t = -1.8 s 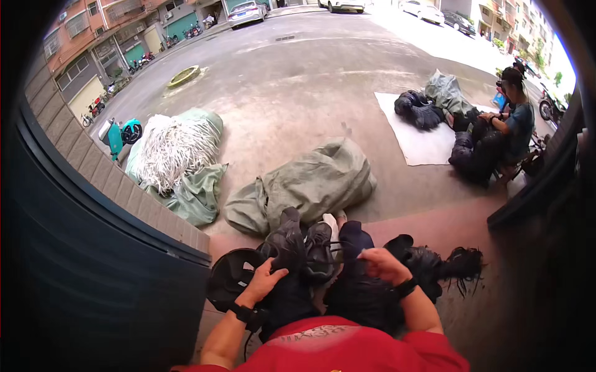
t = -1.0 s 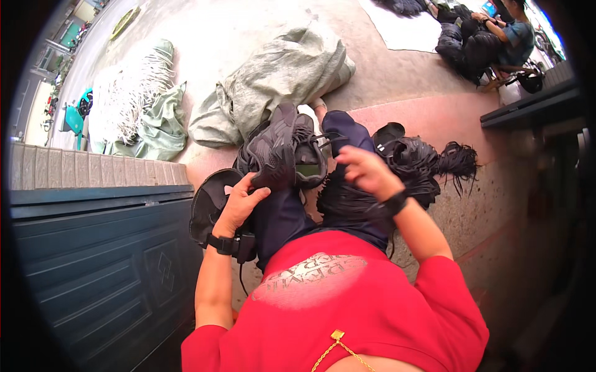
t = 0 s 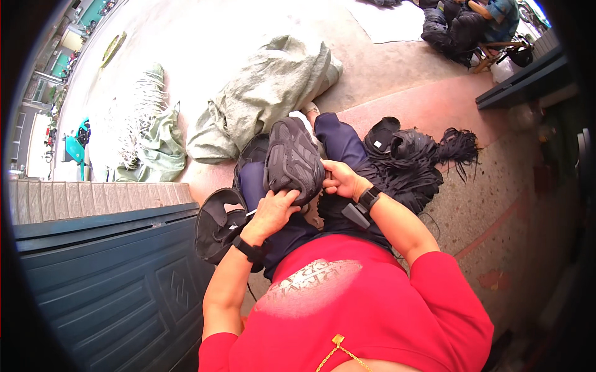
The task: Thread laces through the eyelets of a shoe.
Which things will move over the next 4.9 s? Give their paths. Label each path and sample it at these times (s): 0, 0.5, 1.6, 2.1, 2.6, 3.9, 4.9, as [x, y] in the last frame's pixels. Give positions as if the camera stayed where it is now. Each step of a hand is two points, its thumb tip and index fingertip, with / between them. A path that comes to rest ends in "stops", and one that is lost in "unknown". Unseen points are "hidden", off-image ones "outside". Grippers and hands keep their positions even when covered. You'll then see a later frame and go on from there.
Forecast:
black shoelace: hidden hidden [292, 193] [327, 192] [421, 87] [294, 144] [291, 152]
left hand: [296, 209]/[296, 195] [304, 206]/[308, 199] [284, 174]/[286, 169] [313, 194]/[309, 190] [294, 197]/[299, 183] [283, 156]/[280, 153] [291, 156]/[285, 149]
right hand: [321, 162]/[320, 167] [394, 86]/[387, 76] [301, 204]/[296, 209] [338, 135]/[330, 139] [427, 91]/[417, 81] [300, 144]/[303, 146] [297, 153]/[296, 150]

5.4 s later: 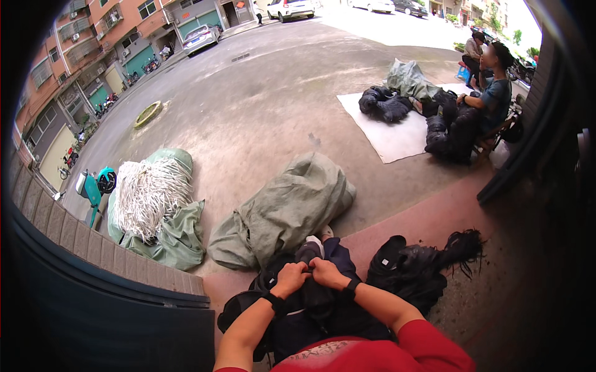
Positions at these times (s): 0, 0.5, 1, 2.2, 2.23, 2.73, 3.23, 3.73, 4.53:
black shoelace: [309, 269] [309, 264] [299, 264] [285, 276] [284, 277] [293, 285] [290, 303] [314, 270] [317, 272]
left hand: [310, 274]/[306, 269] [309, 272]/[306, 268] [276, 259]/[271, 259] [107, 263]/[105, 265] [109, 261]/[108, 262] [95, 257]/[96, 262] [59, 278]/[63, 287] [282, 271]/[281, 265] [317, 275]/[317, 275]
right hand: [315, 268]/[311, 264] [314, 268]/[312, 264] [326, 273]/[326, 267] [411, 259]/[408, 256] [410, 258]/[407, 255] [430, 244]/[424, 240] unknown

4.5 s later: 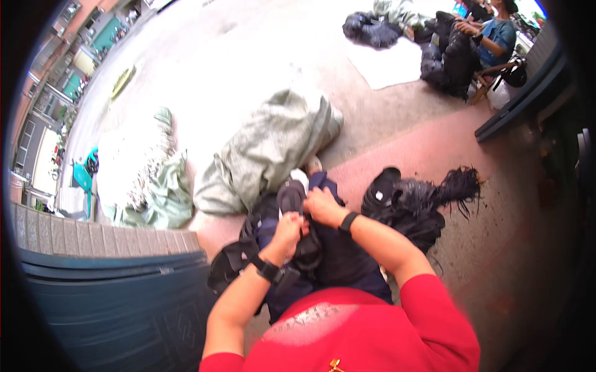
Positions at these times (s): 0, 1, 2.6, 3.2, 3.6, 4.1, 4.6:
black shoelace: [304, 214] [302, 209] [292, 220] [287, 213] [290, 204] [294, 204] [296, 216]
left hand: [304, 218]/[304, 217] [303, 220]/[300, 219] [289, 224]/[292, 224] [280, 212]/[279, 211] [286, 213]/[283, 213] [290, 207]/[288, 206] [294, 220]/[293, 216]
right hand: [308, 210]/[309, 208] [311, 217]/[312, 213] [300, 212]/[304, 206] [293, 217]/[299, 209] [294, 204]/[302, 201] [297, 195]/[302, 202] [298, 219]/[303, 217]

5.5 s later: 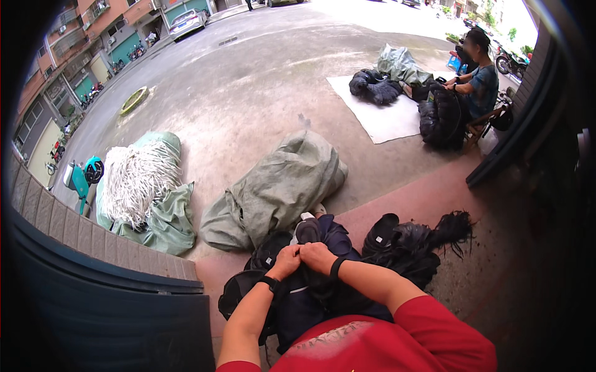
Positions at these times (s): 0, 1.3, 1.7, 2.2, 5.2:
black shoelace: [300, 246] [316, 247] [314, 250] [311, 253] hidden
left hand: [302, 253]/[305, 249] [315, 252]/[317, 250] [315, 257]/[315, 253] [313, 258]/[318, 260] [321, 233]/[317, 234]
right hand: [304, 255]/[305, 253] [321, 246]/[315, 246] [316, 252]/[310, 249] [314, 255]/[310, 253] unknown

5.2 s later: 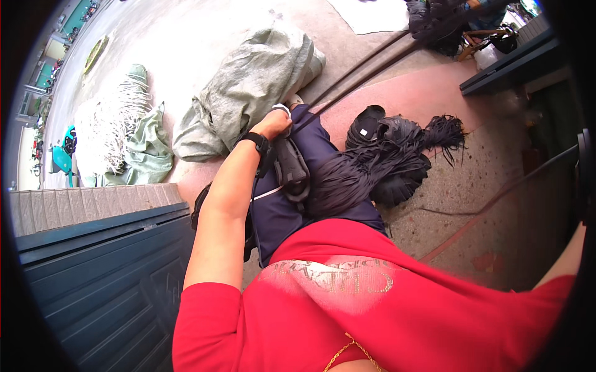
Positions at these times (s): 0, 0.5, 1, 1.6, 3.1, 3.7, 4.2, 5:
black shoe upper: [290, 160] [283, 155] stops
black shoelace: hidden [356, 52] [235, 154] [281, 144] stops
left hand: [292, 124]/[288, 126] [285, 120]/[290, 118] [85, 187]/[87, 196] [267, 154]/[271, 156] [262, 148]/[261, 149] [274, 154]/[263, 147] [268, 153]/[266, 147] [276, 134]/[270, 135]

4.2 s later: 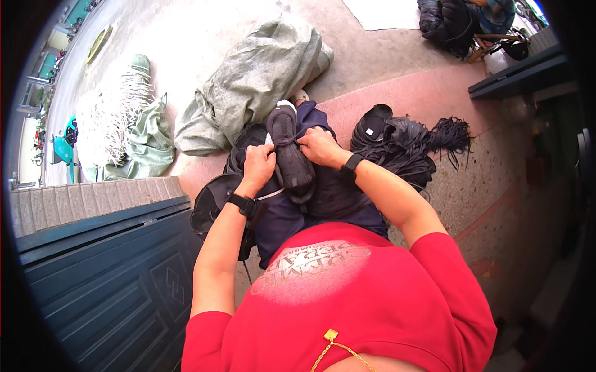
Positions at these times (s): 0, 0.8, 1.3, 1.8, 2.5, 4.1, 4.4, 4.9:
black shoelace: [287, 142] [288, 141] [324, 121] [307, 132] [290, 145] [274, 146] [272, 146] [283, 145]
left hand: [275, 154]/[273, 147] [284, 134]/[277, 135] [299, 133]/[294, 132] [272, 132]/[271, 129] [276, 137]/[276, 136] [268, 147]/[266, 145] stops
right hand: [304, 148]/[301, 143] [301, 153]/[299, 150] [376, 85]/[377, 74] unknown

